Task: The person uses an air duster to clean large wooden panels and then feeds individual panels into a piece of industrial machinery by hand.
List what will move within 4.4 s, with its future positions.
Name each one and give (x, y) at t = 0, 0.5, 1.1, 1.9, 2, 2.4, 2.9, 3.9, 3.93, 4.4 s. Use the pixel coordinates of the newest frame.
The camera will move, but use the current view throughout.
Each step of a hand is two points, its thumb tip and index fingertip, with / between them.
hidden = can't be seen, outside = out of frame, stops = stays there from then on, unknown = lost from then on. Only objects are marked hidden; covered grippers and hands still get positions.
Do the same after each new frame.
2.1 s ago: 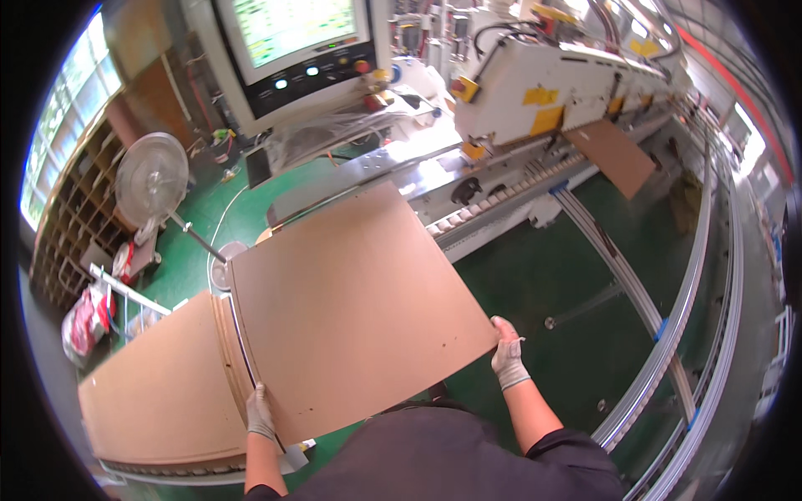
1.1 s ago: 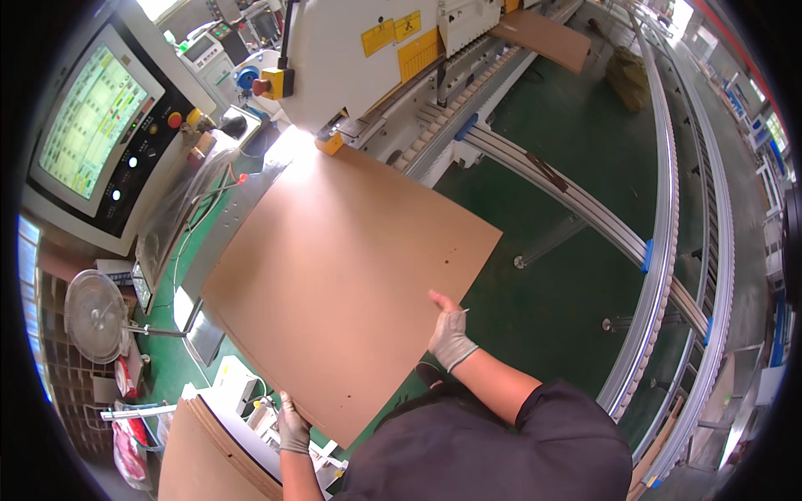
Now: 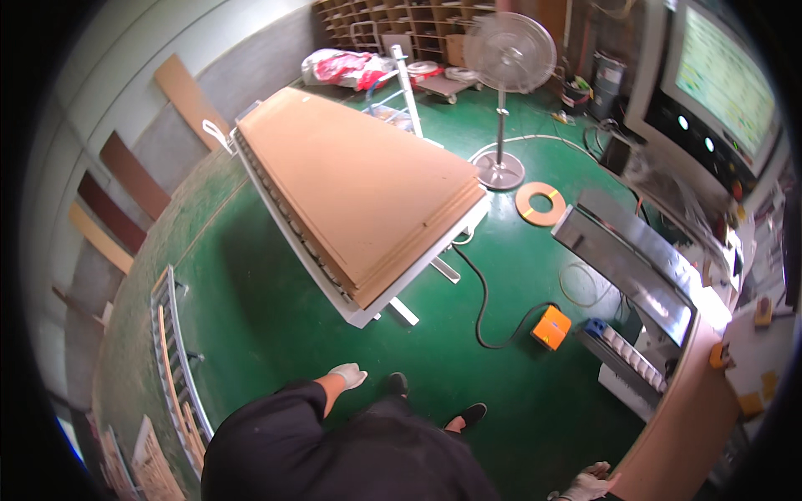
short square brown wooden panel: (687, 426) (609, 456) hidden hidden hidden hidden hidden hidden hidden hidden
large wide brown grooved panel: (351, 182) (351, 182) (327, 164) (311, 188) (311, 195) (292, 217) (261, 227) (282, 226) (280, 225) (250, 283)
left hand: (372, 371)/(363, 374) (291, 366)/(296, 372) (255, 331)/(260, 336) (251, 177)/(261, 181) (251, 178)/(260, 181) (241, 180)/(249, 184) (215, 206)/(221, 215) (232, 164)/(240, 170) (232, 163)/(240, 169) (243, 184)/(248, 199)
right hand: (612, 473)/(607, 467) (396, 279)/(406, 274) (407, 271)/(425, 275) (279, 332)/(282, 343) (262, 339)/(263, 348) (222, 334)/(224, 343) (210, 374)/(209, 383) (256, 202)/(261, 218) (253, 198)/(257, 215) (178, 208)/(178, 227)

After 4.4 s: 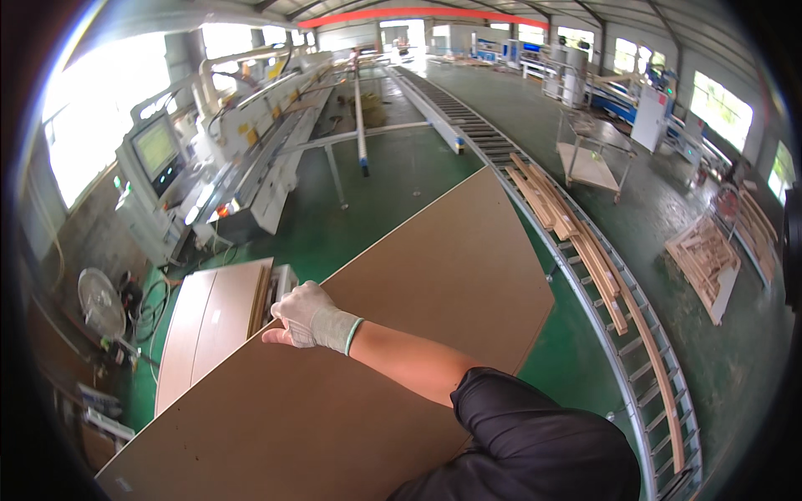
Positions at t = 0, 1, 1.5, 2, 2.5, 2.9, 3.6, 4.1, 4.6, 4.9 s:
large wide brown grooved panel: (357, 369) (356, 147) (370, 136) (374, 136) (364, 128) (329, 126) (297, 122) (257, 135) (244, 163) (242, 171)
left hand: (262, 467)/(278, 451) (300, 295)/(305, 285) (336, 257)/(342, 252) (340, 237)/(346, 237) (343, 223)/(350, 221) (349, 195)/(356, 196) (277, 195)/(282, 197) (230, 204)/(221, 204) (225, 204)/(218, 203) (214, 209)/(208, 206)
right hand: (269, 339)/(294, 320) (390, 133)/(403, 136) (408, 131)/(419, 135) (412, 138)/(421, 142) (414, 140)/(417, 134) (362, 153)/(365, 147) (361, 143)/(362, 138) (374, 158)/(380, 156) (367, 169)/(369, 178) (361, 175)/(364, 186)

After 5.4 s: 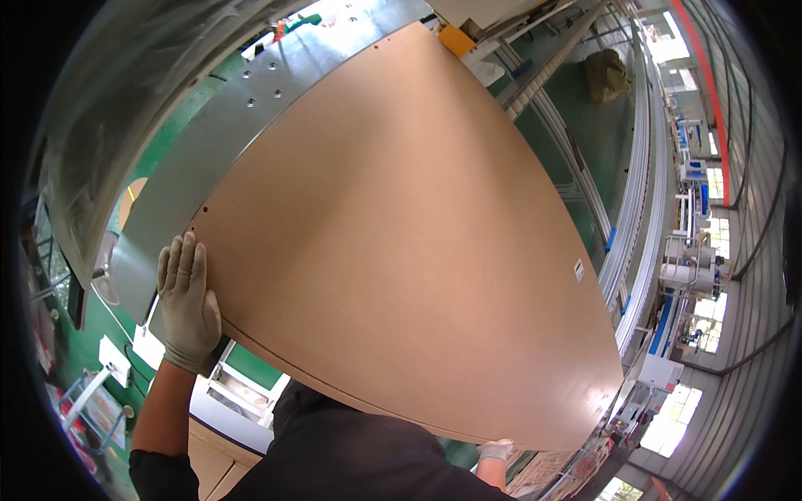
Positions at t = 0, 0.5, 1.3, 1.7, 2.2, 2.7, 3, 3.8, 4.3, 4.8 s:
large wide brown grooved panel: (420, 269) (426, 241) (522, 198) (690, 326) stops
left hand: (200, 291)/(197, 241) (217, 269)/(214, 222) (287, 168)/(276, 133) (276, 272)/(253, 253) (326, 495)/(333, 490) (300, 491)/(304, 481) outside/(292, 488) (319, 485)/(316, 471) (353, 491)/(350, 473) outside
right hand: (513, 435)/(500, 426) (528, 420)/(513, 414) (567, 335)/(552, 332) (480, 270)/(460, 257) (415, 289)/(413, 279) (320, 473)/(302, 453) (313, 497)/(294, 469) (381, 426)/(373, 416) (437, 426)/(427, 420) (567, 416)/(564, 409)

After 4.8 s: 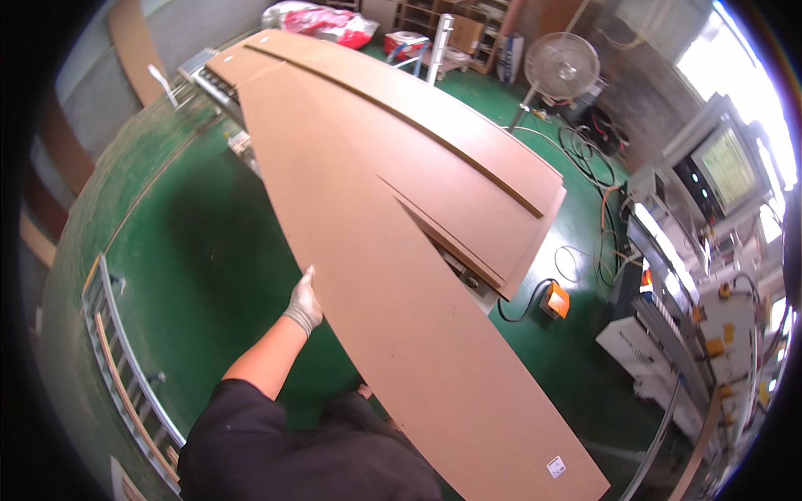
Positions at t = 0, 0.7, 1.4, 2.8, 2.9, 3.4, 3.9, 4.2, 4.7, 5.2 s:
long narrow brown wooden panel: (376, 307) outside outside outside outside outside outside outside (613, 480) (644, 423)
left hand: (310, 264)/(329, 266) (290, 412)/(322, 418) (259, 459)/(282, 459) outside outside outside outside outside outside (542, 330)/(541, 338)

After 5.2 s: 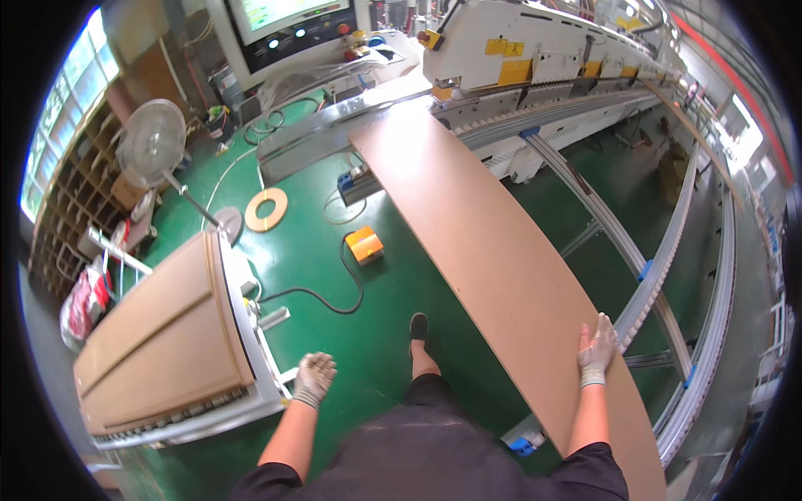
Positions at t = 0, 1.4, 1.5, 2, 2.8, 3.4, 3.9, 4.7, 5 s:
long narrow brown wooden panel: (508, 269) (426, 192) (430, 189) (477, 168) (715, 208) stops
long narrow brown grooved panel: (138, 313) (138, 313) (138, 313) (138, 313) (138, 313) (138, 313) (154, 316) (160, 382) (176, 394)
left hand: (306, 355)/(318, 356) (357, 150)/(359, 167) (365, 147)/(369, 164) (412, 130)/(414, 142) (354, 178)/(353, 190) (306, 350)/(310, 356) (314, 428)/(321, 431) (217, 422)/(228, 421) (243, 447)/(255, 448)
right hand: (582, 325)/(599, 314) (578, 278)/(575, 296) (583, 269)/(581, 288) (604, 236)/(601, 247) (442, 137)/(439, 132) (304, 216)/(304, 217) (200, 250)/(199, 241) (246, 366)/(239, 350) (279, 407)/(284, 401)

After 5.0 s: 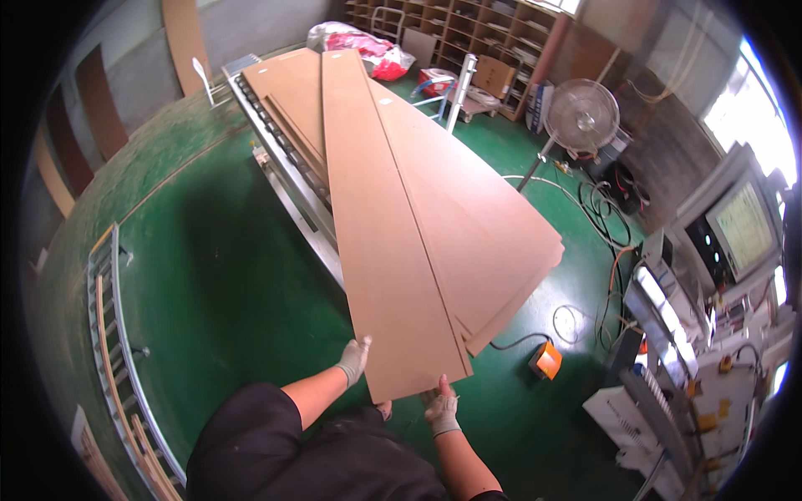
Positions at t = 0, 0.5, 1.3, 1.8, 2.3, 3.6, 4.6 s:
long narrow brown grooved panel: (382, 219) (357, 390) outside outside outside outside (636, 432)
left hand: (372, 336)/(368, 343) (355, 434)/(373, 433) (270, 428)/(301, 443) outside outside (479, 422)/(476, 430) (644, 377)/(632, 376)
right hand: (445, 377)/(443, 373) outside unknown

